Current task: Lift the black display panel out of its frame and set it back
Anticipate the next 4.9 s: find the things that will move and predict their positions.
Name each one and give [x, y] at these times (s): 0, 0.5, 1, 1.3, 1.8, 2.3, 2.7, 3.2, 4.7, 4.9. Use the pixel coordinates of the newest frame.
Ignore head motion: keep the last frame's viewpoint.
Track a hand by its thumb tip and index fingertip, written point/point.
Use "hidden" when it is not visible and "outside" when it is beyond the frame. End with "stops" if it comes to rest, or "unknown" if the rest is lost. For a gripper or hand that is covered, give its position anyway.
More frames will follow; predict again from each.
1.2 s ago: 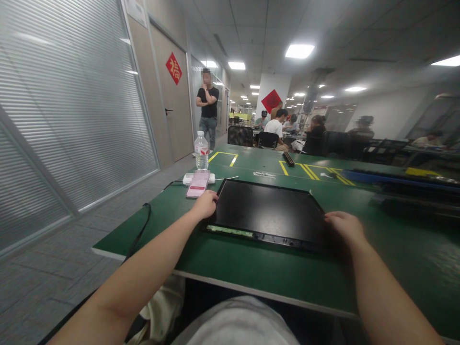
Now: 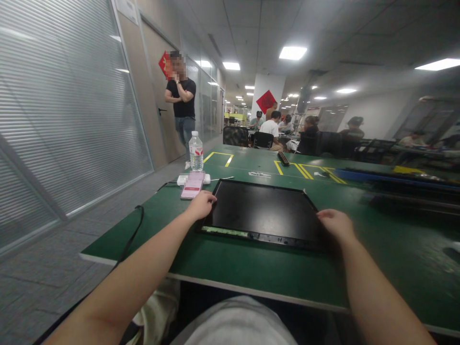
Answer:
left hand: [208, 204]/[216, 202] [220, 216]/[222, 201] [216, 227]/[226, 207] [218, 226]/[230, 208] [218, 226]/[231, 210] [218, 206]/[219, 200] [209, 204]/[217, 197] [214, 203]/[220, 188] [220, 199]/[220, 187] [221, 198]/[220, 187]
right hand: [322, 219]/[318, 217] [320, 218]/[316, 216] [311, 221]/[302, 212] [310, 222]/[301, 214] [310, 221]/[302, 214] [318, 216]/[312, 212] [319, 218]/[314, 215] stops

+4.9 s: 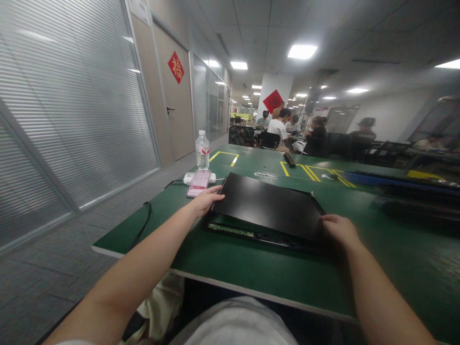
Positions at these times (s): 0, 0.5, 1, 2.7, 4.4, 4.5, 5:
black display panel: [270, 203] [269, 202] [270, 199] hidden [340, 204] [341, 204] [326, 197]
left hand: [226, 197]/[225, 186] [224, 197]/[226, 186] [226, 194]/[229, 180] [225, 203]/[227, 197] [228, 210]/[230, 204] [228, 210]/[230, 204] [226, 206]/[230, 202]

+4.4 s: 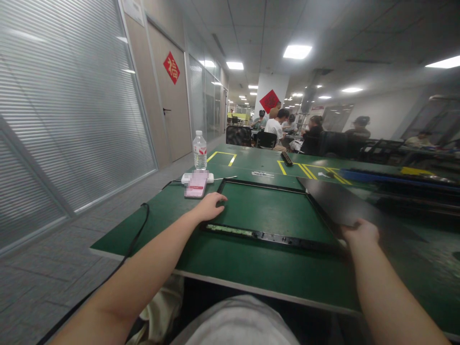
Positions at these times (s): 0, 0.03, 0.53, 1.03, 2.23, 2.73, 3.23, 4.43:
black display panel: [336, 201] [336, 201] [322, 194] [308, 188] [280, 190] [274, 192] [261, 195] [266, 203]
left hand: [227, 209]/[228, 203] [226, 209]/[228, 204] [224, 206]/[229, 201] [224, 202]/[226, 186] [214, 181]/[219, 176] [216, 185]/[220, 179] [212, 184]/[216, 176] [223, 193]/[226, 187]

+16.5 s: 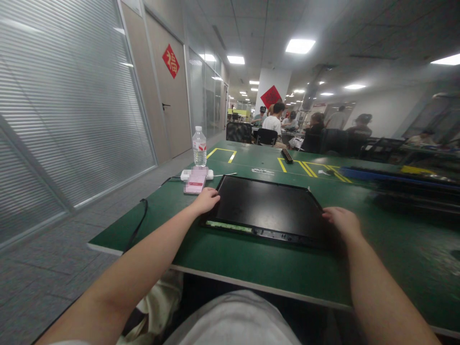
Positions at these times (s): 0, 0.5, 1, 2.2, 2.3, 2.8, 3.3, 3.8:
left hand: [220, 197]/[221, 199] [226, 204]/[220, 196] [225, 203]/[219, 196] [216, 196]/[222, 199] [215, 197]/[222, 198] [214, 198]/[220, 196] [214, 198]/[221, 197] [224, 208]/[225, 194]

